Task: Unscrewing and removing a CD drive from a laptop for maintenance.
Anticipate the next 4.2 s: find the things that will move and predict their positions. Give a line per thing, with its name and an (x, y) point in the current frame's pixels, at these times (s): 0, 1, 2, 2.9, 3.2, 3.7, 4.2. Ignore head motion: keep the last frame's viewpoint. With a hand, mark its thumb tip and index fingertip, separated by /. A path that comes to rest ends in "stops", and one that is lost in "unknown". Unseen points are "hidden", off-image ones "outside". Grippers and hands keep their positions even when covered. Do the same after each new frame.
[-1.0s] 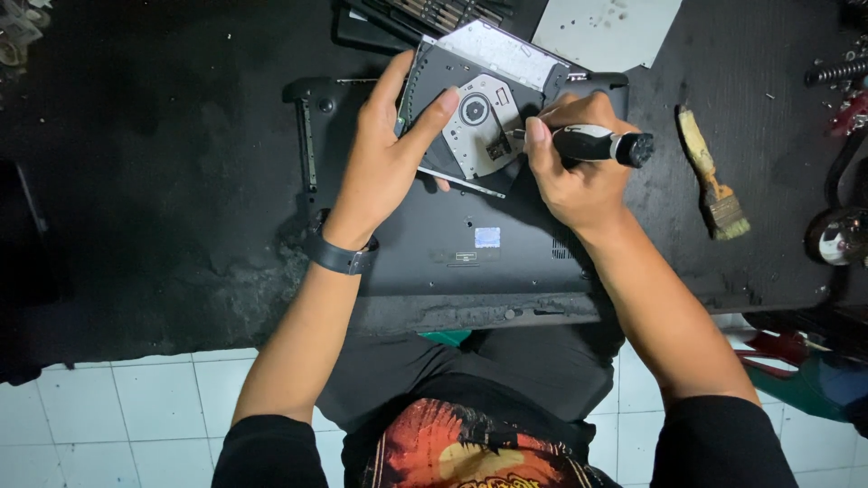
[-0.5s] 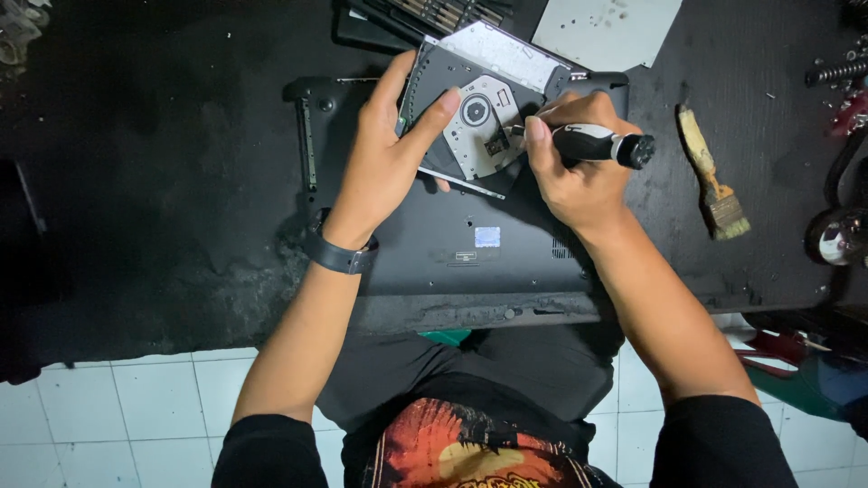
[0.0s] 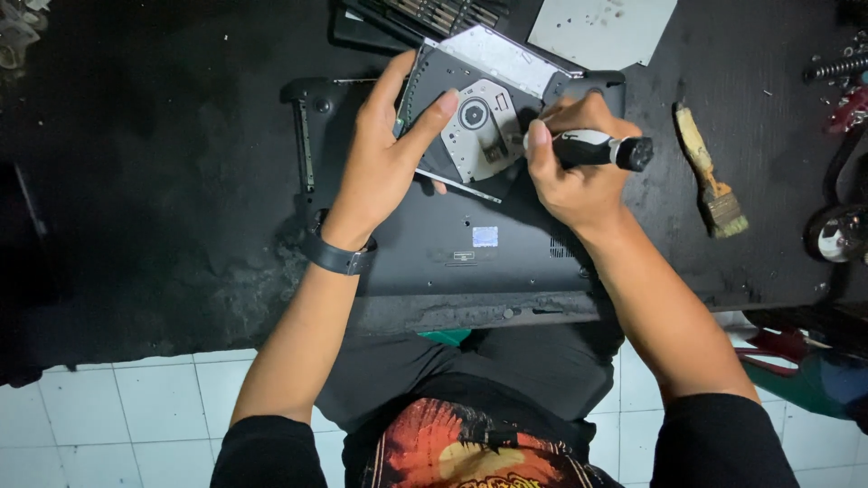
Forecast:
black and silver CD drive: (479, 115) (478, 114) (478, 113) (466, 102) (462, 97) (459, 105) (447, 106)
black and white screwdriver: (583, 146) (575, 145) (579, 142) (693, 108) (658, 140) (628, 164) (628, 164)
wooden-handled paintbrush: (708, 175) (708, 175) (708, 175) (708, 175) (708, 175) (706, 193) (707, 151)
left hand: (452, 99)/(446, 52) (451, 98)/(447, 52) (452, 101)/(449, 51) (442, 96)/(434, 59) (462, 125)/(421, 44) (418, 95)/(409, 37) (377, 74)/(402, 94)
right hand: (536, 122)/(554, 139) (530, 128)/(557, 154) (528, 116)/(541, 118) (669, 76)/(662, 88) (621, 145)/(664, 103) (676, 169)/(721, 174) (762, 78)/(730, 111)

